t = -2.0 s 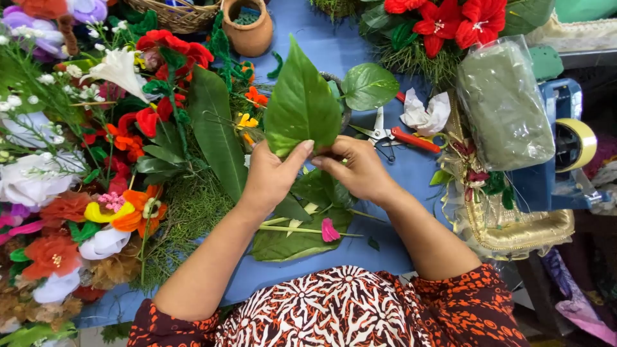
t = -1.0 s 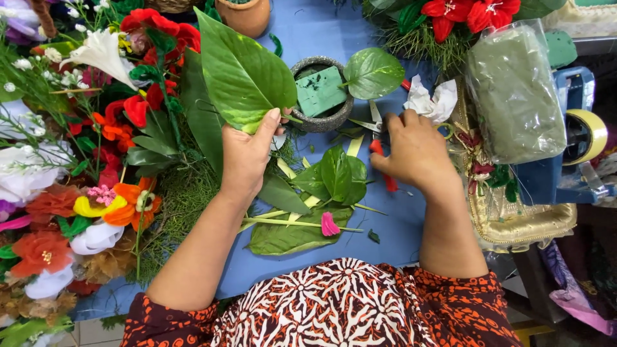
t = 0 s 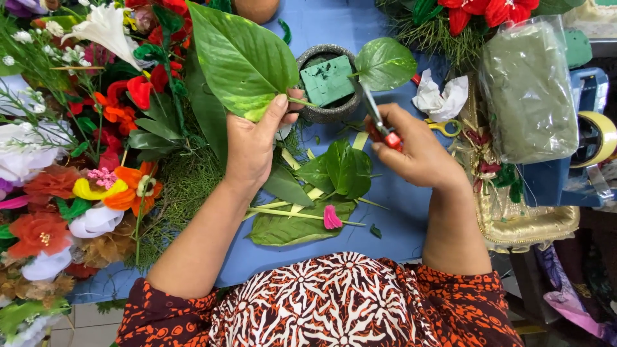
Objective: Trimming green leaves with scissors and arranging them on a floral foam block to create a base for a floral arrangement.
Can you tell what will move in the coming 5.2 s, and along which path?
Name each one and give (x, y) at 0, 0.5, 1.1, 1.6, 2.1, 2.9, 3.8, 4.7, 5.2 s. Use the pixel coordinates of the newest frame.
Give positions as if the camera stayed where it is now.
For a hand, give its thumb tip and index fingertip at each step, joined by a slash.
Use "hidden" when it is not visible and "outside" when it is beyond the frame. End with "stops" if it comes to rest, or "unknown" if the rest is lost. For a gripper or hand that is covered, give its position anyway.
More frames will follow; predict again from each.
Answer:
large variegated green leaf: (242, 64) (254, 69) (256, 69) (258, 68) (259, 69) (256, 71) (247, 54) (303, 10) (310, 7)
red-handled shears: (383, 130) (356, 144) (357, 140) (357, 140) (359, 140) (360, 143) (401, 139) (393, 124) (409, 93)
left hand: (284, 98)/(287, 86) (293, 103)/(298, 94) (294, 103)/(298, 94) (296, 103)/(298, 94) (296, 103)/(298, 94) (295, 109)/(295, 95) (293, 101)/(289, 74) (315, 52)/(310, 53) (320, 53)/(314, 53)
right hand: (375, 148)/(368, 118) (351, 159)/(341, 132) (352, 151)/(344, 130) (353, 151)/(345, 130) (354, 150)/(346, 131) (353, 153)/(345, 136) (389, 158)/(393, 132) (371, 136)/(400, 99) (359, 102)/(359, 97)

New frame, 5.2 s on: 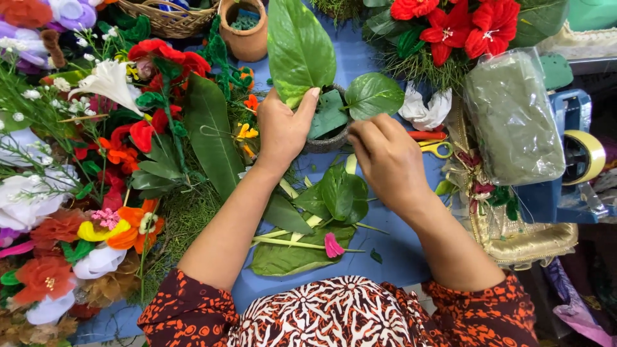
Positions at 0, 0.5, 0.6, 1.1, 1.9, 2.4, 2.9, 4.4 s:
right hand: (351, 134)/(351, 130) (326, 105)/(330, 103) (326, 103)/(331, 100) (325, 105)/(328, 104) stops

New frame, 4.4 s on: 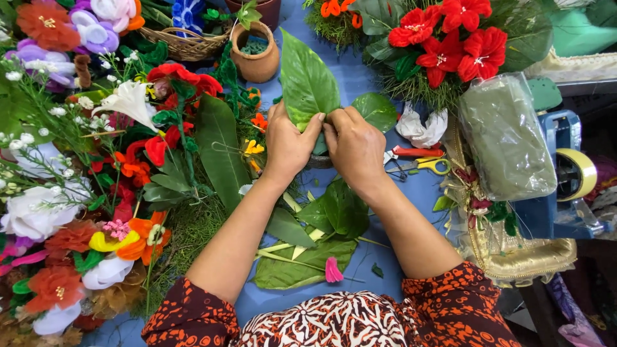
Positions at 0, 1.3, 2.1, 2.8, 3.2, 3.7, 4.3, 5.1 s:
large variegated green leaf: (308, 83) (312, 85) (309, 84) (324, 107) stops
left hand: (320, 117)/(305, 105) (321, 119)/(304, 104) (308, 100)/(282, 72) (333, 165)/(321, 147) (328, 167)/(320, 148) (325, 168)/(320, 145) (313, 158)/(318, 141) (312, 166)/(314, 141)
right hand: (327, 126)/(331, 126) (327, 128)/(332, 126) (363, 106)/(362, 102) (376, 154)/(380, 157) (356, 160)/(364, 147) (358, 159)/(363, 139) (356, 168)/(362, 139) (362, 189)/(354, 179)

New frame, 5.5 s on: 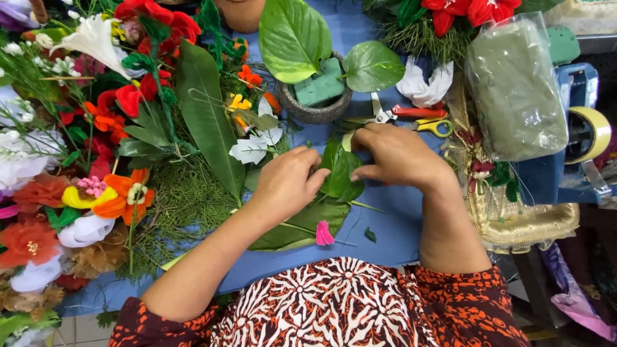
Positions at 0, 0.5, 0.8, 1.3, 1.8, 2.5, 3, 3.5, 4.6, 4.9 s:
gray pot with floral foam: (315, 88) (315, 88) (315, 88) (315, 88) (320, 80) (320, 84) (323, 70) stops
pointed glossy green leaf: (347, 177) (346, 172) (379, 150) (362, 132) (259, 73) (251, 46) (231, 52) (233, 49) (229, 60) (225, 54)
small dark green leaf: (334, 168) (297, 150) (314, 182) (321, 176) stops
left hand: (327, 173)/(314, 173) (280, 156)/(278, 158) (303, 180)/(304, 180) (338, 148)/(338, 136) (278, 110)/(271, 89) (278, 81)/(268, 64) (275, 83)/(266, 75) (283, 84)/(278, 85) (281, 99)/(274, 92) (278, 82)/(268, 72)
right hand: (352, 177)/(361, 151) (357, 154)/(356, 138) (388, 124)/(381, 120) (363, 119)/(356, 115) (346, 114)/(369, 105) (330, 122)/(341, 102) (352, 122)/(367, 120) (326, 169)/(324, 168) (296, 84)/(298, 81) (298, 79)/(299, 83)

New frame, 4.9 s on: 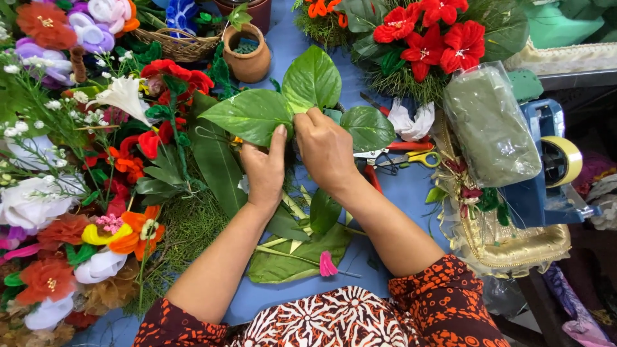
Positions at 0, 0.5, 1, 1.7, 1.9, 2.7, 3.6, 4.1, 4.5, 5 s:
pointed glossy green leaf: (249, 116) (251, 122) (255, 121) (256, 122) (256, 122) (255, 121) (261, 123) (263, 122) (265, 125) (270, 127)
left hand: (283, 127)/(275, 119) (279, 126)/(265, 119) (284, 127)/(270, 122) (285, 127)/(272, 122) (286, 126)/(273, 122) (287, 128)/(273, 121) (289, 131)/(276, 122) (292, 128)/(277, 120) (259, 107)/(201, 86) (280, 116)/(278, 98)
right hand: (300, 124)/(301, 127) (301, 126)/(304, 131) (305, 124)/(306, 130) (303, 129)/(305, 128) (304, 127)/(304, 128) (303, 126)/(299, 123) (307, 128)/(306, 139) (314, 124)/(307, 112) (343, 104)/(338, 92) (324, 181)/(326, 171)

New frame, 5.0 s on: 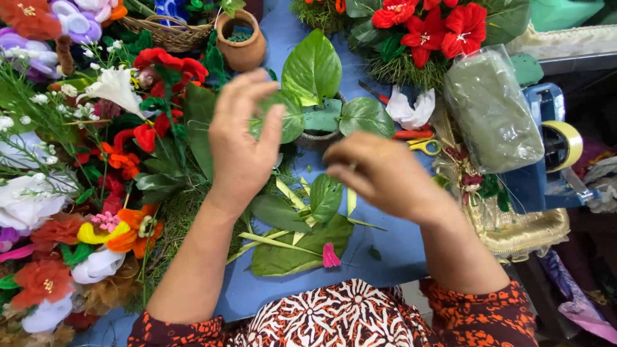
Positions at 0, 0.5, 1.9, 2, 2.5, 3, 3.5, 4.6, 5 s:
large variegated green leaf: (310, 68) (310, 68) (307, 66) (313, 63) (315, 61) (325, 65) (311, 70) (329, 39) (320, 47)
left hand: (280, 106)/(277, 87) (324, 148)/(336, 133) (324, 137)/(333, 130) (322, 137)/(333, 131) (321, 138)/(334, 132) (324, 137)/(334, 130) (326, 137)/(335, 130) (320, 137)/(332, 132) (319, 137)/(332, 131)
right hand: (327, 172)/(328, 162) (344, 156)/(345, 149) (310, 77)/(319, 26) (315, 75)/(331, 24) (315, 87)/(318, 65) (321, 92)/(327, 85) (315, 103)/(318, 92) (318, 80)/(321, 73) (313, 89)/(316, 78)

